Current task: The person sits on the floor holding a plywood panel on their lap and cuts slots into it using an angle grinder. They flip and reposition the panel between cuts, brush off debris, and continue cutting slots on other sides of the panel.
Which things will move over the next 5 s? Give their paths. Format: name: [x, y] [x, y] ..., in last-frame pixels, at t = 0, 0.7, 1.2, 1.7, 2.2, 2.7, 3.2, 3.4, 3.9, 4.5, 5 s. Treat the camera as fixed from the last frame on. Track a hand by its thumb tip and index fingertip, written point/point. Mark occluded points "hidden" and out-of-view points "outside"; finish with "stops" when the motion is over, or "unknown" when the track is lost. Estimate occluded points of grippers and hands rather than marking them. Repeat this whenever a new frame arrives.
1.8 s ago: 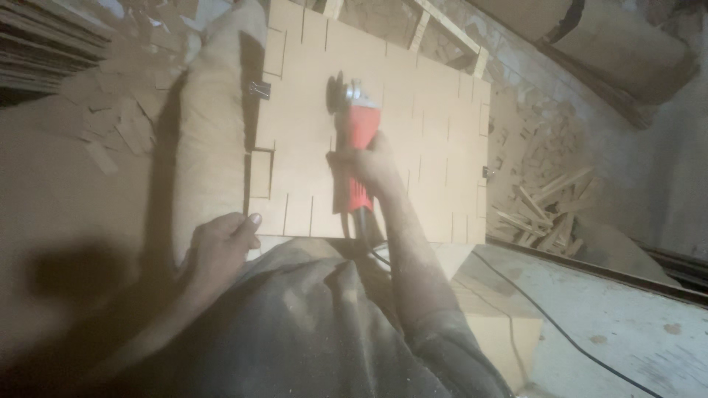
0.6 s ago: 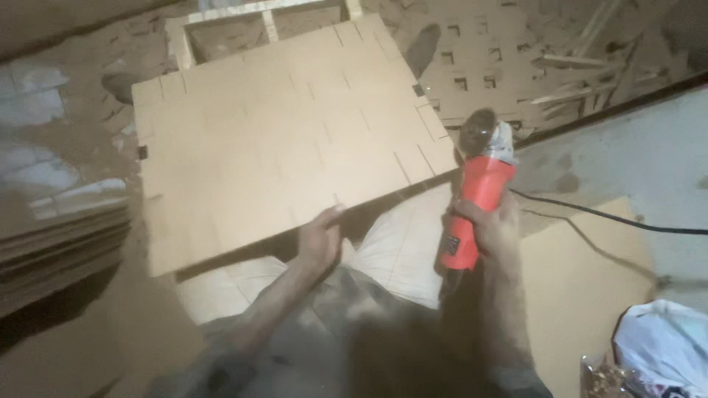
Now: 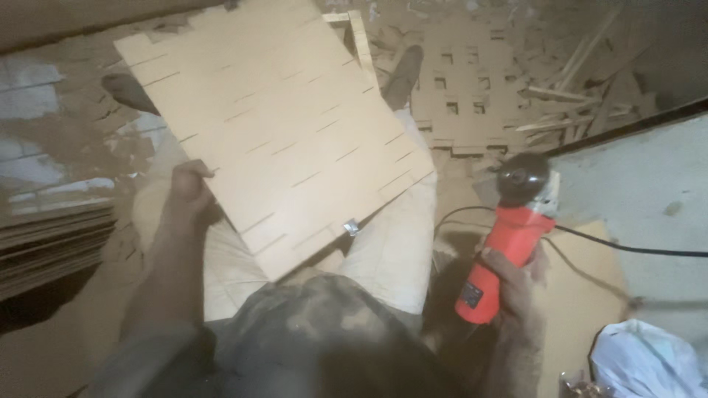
slotted plywood panel: [277, 127] [260, 115] [277, 139] [282, 138] [273, 132] [278, 132] [249, 140] [254, 150] [269, 151] [275, 156] [270, 151]
red angle grinder: [509, 243] [429, 204] [392, 187] [270, 126] [237, 88] [234, 91] [281, 88] [328, 71] [345, 68] [343, 72] [348, 78]
left hand: [212, 166]/[228, 146] [228, 205]/[200, 183] [260, 224]/[224, 198] [261, 225]/[226, 203] [260, 228]/[228, 203] [262, 229]/[236, 203] [224, 234]/[195, 204] [205, 248]/[185, 218] [211, 247]/[192, 217] [219, 242]/[196, 222] [218, 240]/[194, 214]
right hand: [487, 251]/[503, 230] [415, 219]/[418, 199] [378, 203]/[382, 178] [261, 143]/[258, 126] [226, 106]/[226, 94] [213, 106]/[223, 101] [274, 103]/[273, 85] [314, 89]/[314, 71] [331, 84]/[336, 70] [330, 87]/[334, 76] [331, 94]/[338, 71]

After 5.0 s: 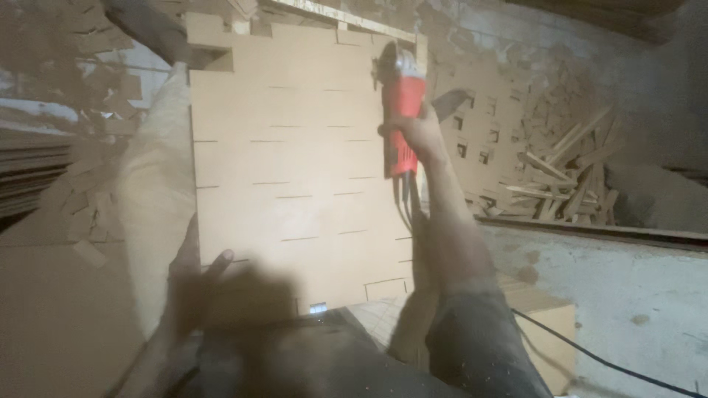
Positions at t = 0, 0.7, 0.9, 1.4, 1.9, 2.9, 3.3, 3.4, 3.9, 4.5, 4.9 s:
red angle grinder: [406, 114] [317, 137] [316, 135] [314, 133] [314, 156] [335, 135] [334, 139] [335, 145] [367, 147] [367, 138] [364, 133]
left hand: [229, 248]/[204, 209] [256, 262]/[220, 220] [253, 263]/[218, 218] [254, 262]/[220, 218] [252, 264]/[217, 219] [255, 264]/[219, 222] [255, 264]/[219, 221] [256, 262]/[219, 221] [241, 263]/[206, 218] stops
right hand: [385, 125]/[396, 101] [297, 152]/[305, 128] [294, 152]/[303, 129] [285, 129]/[295, 127] [291, 174]/[296, 152] [312, 152]/[319, 135] [310, 154]/[313, 134] [312, 162]/[317, 140] [345, 163]/[356, 139] [346, 155]/[355, 132] [341, 147]/[349, 129]

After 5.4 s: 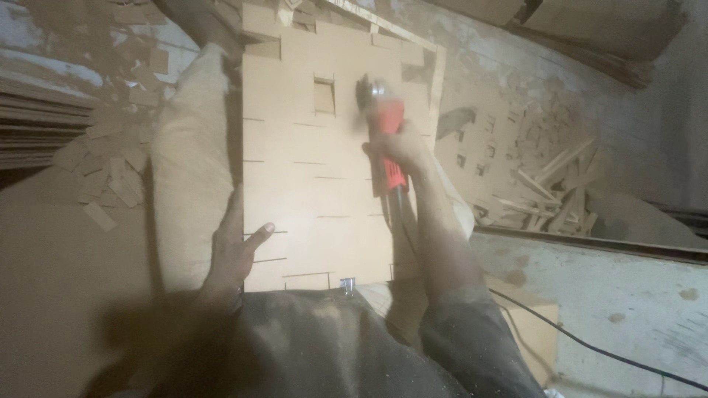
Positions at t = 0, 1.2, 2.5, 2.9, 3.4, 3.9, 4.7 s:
red angle grinder: [388, 133] [405, 127] [410, 183] [407, 182] [409, 195] [428, 186] [425, 184]
right hand: [368, 144]/[375, 124] [386, 134]/[396, 125] [390, 199]/[404, 176] [387, 192]/[410, 174] [387, 208]/[398, 188] [407, 198]/[424, 171] [406, 196]/[414, 161]

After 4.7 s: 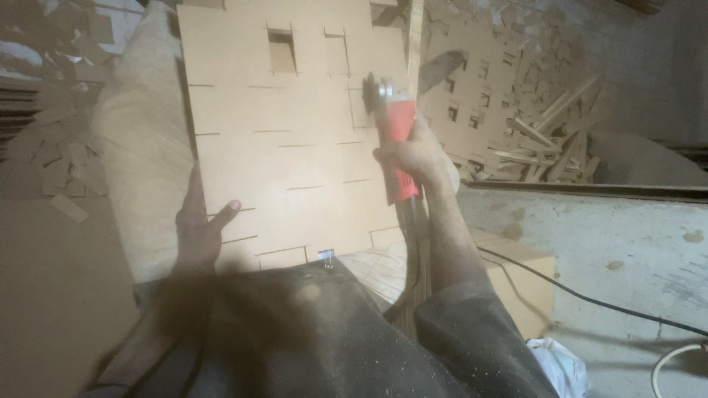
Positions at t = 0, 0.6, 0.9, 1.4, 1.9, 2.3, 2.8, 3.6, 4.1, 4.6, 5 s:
slotted plywood panel: [294, 113] [288, 111] [287, 110] [288, 112] [288, 112] [286, 112] [293, 108] [332, 94] [321, 92] stops
red angle grinder: [399, 137] [426, 151] [425, 142] [423, 142] [422, 141] [424, 158] [451, 180] [303, 127] [294, 116] [288, 115] [304, 139]
left hand: [238, 204]/[205, 163] [227, 201]/[195, 153] [224, 201]/[192, 154] [227, 200]/[193, 154] [225, 202]/[192, 156] [226, 199]/[207, 172] [238, 202]/[231, 188] [278, 185]/[246, 146] [275, 185]/[244, 144] [276, 185]/[261, 155] [274, 186]/[257, 153]
right hand: [378, 153]/[387, 112] [406, 165]/[414, 143] [408, 156]/[417, 132] [406, 156]/[416, 130] [403, 154]/[412, 124] [407, 171]/[416, 146] [434, 192]/[438, 172] [281, 148]/[288, 120] [269, 135]/[278, 109] [262, 136]/[265, 109] [279, 160]/[295, 131]

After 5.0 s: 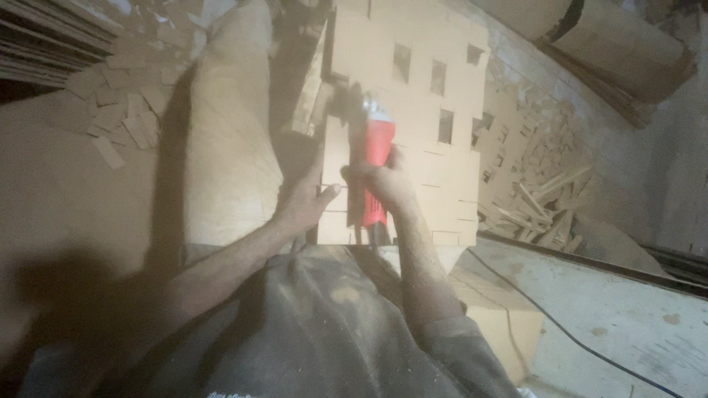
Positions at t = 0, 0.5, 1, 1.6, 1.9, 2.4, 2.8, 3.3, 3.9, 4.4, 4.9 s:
red angle grinder: [377, 155] [401, 142] [400, 141] [401, 161] [420, 150] [418, 148] [416, 151] [414, 195] [409, 198] [407, 214] [426, 203]
left hand: [337, 188]/[326, 155] [337, 187]/[319, 145] [338, 188]/[319, 145] [336, 189]/[319, 146] [337, 188]/[324, 145] [335, 189]/[316, 148] [334, 189]/[317, 147] [334, 183]/[317, 139] stops
right hand: [352, 166]/[369, 146] [380, 152]/[390, 132] [377, 145]/[385, 139] [377, 170]/[388, 149] [398, 157]/[406, 138] [395, 153]/[407, 144] [395, 160]/[399, 139] [393, 201]/[403, 182] [388, 208]/[406, 190] [386, 224]/[395, 202] [404, 212]/[415, 190]

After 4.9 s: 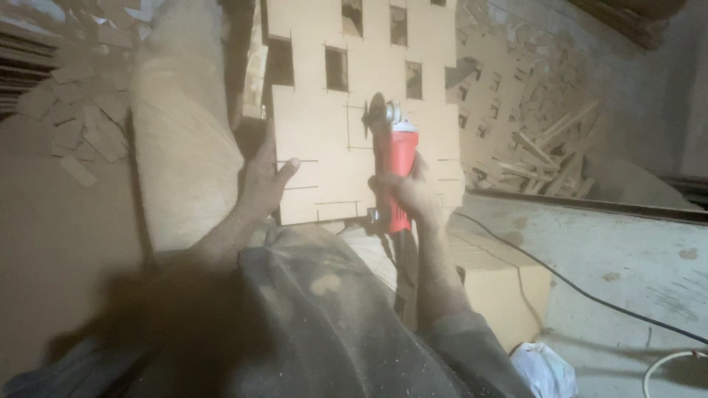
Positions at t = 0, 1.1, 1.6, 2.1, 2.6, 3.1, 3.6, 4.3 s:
red angle grinder: [399, 165] [402, 190] [362, 217] [357, 218] [350, 218] [392, 205] [419, 178] [406, 165]
left hand: [296, 161]/[270, 115] [295, 159]/[276, 120] [287, 148]/[287, 136] [288, 147]/[290, 133] [288, 150]/[285, 130] [301, 162]/[282, 122] [264, 142]/[256, 109] [265, 139]/[254, 108]
right hand: [377, 178]/[388, 153] [376, 205]/[392, 179] [346, 234]/[361, 201] [342, 236]/[356, 199] [331, 234]/[351, 207] [375, 219]/[382, 192] [398, 189]/[405, 165] [385, 177]/[402, 153]

